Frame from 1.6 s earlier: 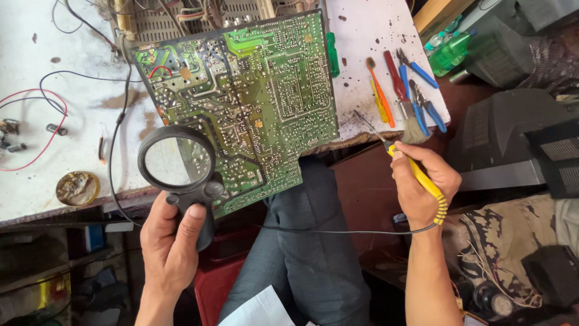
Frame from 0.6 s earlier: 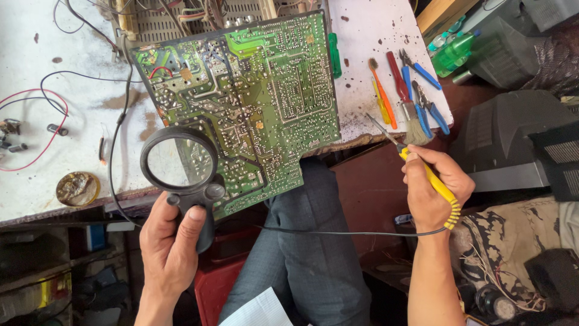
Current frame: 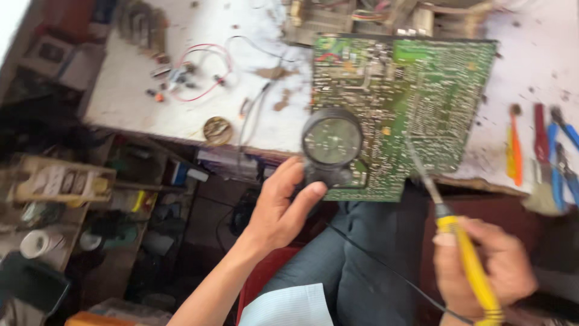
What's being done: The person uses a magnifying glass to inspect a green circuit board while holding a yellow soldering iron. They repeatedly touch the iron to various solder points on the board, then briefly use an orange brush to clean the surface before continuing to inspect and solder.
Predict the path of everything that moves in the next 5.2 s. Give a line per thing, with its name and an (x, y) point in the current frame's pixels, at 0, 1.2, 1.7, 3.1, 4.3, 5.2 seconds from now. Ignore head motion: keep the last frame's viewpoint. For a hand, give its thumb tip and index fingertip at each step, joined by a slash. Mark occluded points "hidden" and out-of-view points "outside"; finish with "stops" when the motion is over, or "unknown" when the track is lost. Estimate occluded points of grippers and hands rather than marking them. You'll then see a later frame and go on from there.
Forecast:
yellow soldering iron: (460, 243) (375, 212) (374, 211) (375, 210) (402, 194) (382, 208)
right hand: (452, 230)/(468, 220) (367, 203)/(373, 188) (365, 202)/(372, 189) (368, 200)/(375, 187) (398, 190)/(401, 181) (374, 199)/(382, 188)

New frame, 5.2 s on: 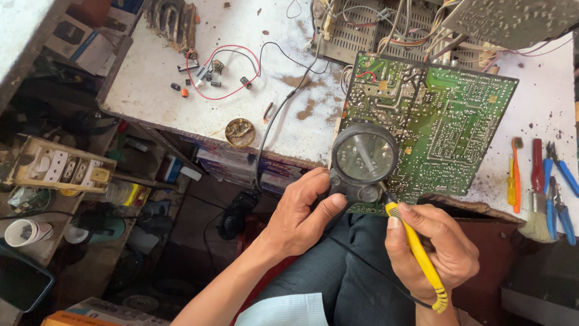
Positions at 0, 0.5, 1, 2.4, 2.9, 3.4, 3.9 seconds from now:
black magnifying glass: (361, 171) (361, 172) (361, 171) (331, 169) (333, 169) stops
yellow soldering iron: (404, 225) (403, 225) (402, 223) (527, 263) (525, 256) (529, 268) (523, 277)
left hand: (345, 199)/(338, 194) (345, 199)/(337, 195) (346, 198)/(335, 195) (329, 195)/(331, 185) (330, 196)/(334, 185) stops
right hand: (395, 214)/(405, 204) (396, 215)/(405, 204) (396, 213)/(405, 203) (524, 250)/(530, 245) (519, 244)/(525, 239) (525, 259)/(531, 252) (522, 267)/(525, 260)

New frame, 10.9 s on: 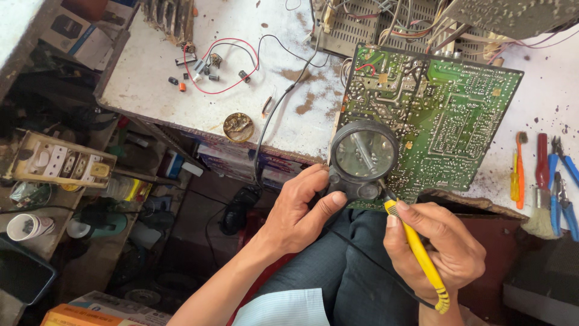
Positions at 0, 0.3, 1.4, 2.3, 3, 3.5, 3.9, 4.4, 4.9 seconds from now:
yellow soldering iron: (403, 223) (401, 222) (417, 219) (405, 222) (405, 222) (405, 221) (408, 222) (418, 224) (411, 225)
right hand: (395, 211)/(404, 199) (395, 212)/(404, 200) (411, 212)/(418, 199) (399, 210)/(408, 199) (398, 211)/(408, 199) (397, 210)/(407, 198) (401, 211)/(411, 200) (412, 213)/(419, 206) (404, 216)/(413, 205)

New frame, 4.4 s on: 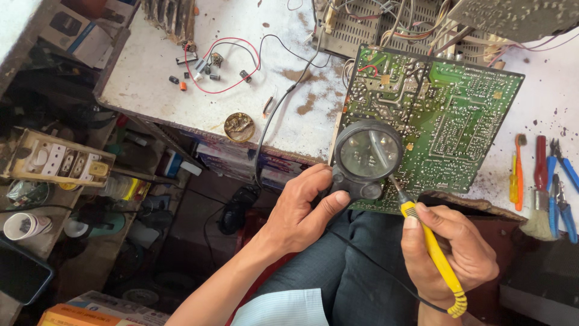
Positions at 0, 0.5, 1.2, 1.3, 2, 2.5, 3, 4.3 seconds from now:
black magnifying glass: (364, 168) (362, 168) (362, 170) (362, 170) (363, 170) (363, 170) (361, 171) (336, 166)
yellow soldering iron: (420, 225) (413, 226) (431, 212) (431, 210) (431, 207) (434, 206) (430, 205) (542, 265)
left hand: (348, 196)/(334, 193) (348, 197)/(339, 190) (348, 198)/(346, 185) (349, 198)/(344, 189) (349, 198)/(344, 189) (348, 198)/(346, 187) (348, 198)/(341, 190) (333, 191)/(337, 184)
right hand: (414, 214)/(422, 207) (406, 217)/(415, 206) (435, 204)/(428, 200) (435, 202)/(427, 197) (436, 195)/(427, 195) (439, 195)/(429, 193) (435, 194)/(424, 195) (548, 250)/(545, 253)

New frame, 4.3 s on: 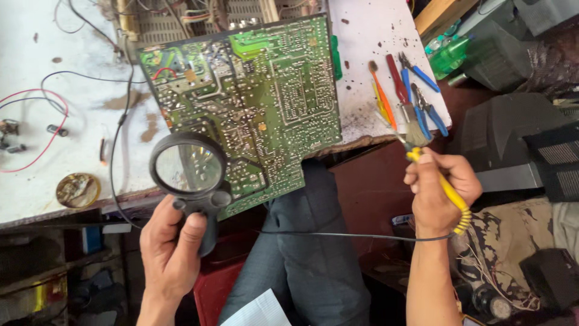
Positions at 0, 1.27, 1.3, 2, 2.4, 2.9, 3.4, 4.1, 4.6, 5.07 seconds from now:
black magnifying glass: (194, 184) (194, 182) (194, 182) (195, 183) (192, 184) (207, 179) (212, 176) stops
yellow soldering iron: (427, 168) (389, 177) (389, 177) (409, 179) (413, 179) (335, 165) (314, 154) (318, 148) stops
right hand: (426, 153)/(425, 157) (380, 170)/(386, 162) (379, 171)/(384, 163) (419, 170)/(407, 178) (425, 172)/(416, 183) (343, 153)/(337, 162) (314, 141)/(311, 150) (317, 136)/(314, 144) (316, 136)/(319, 146) (320, 138)/(316, 148)

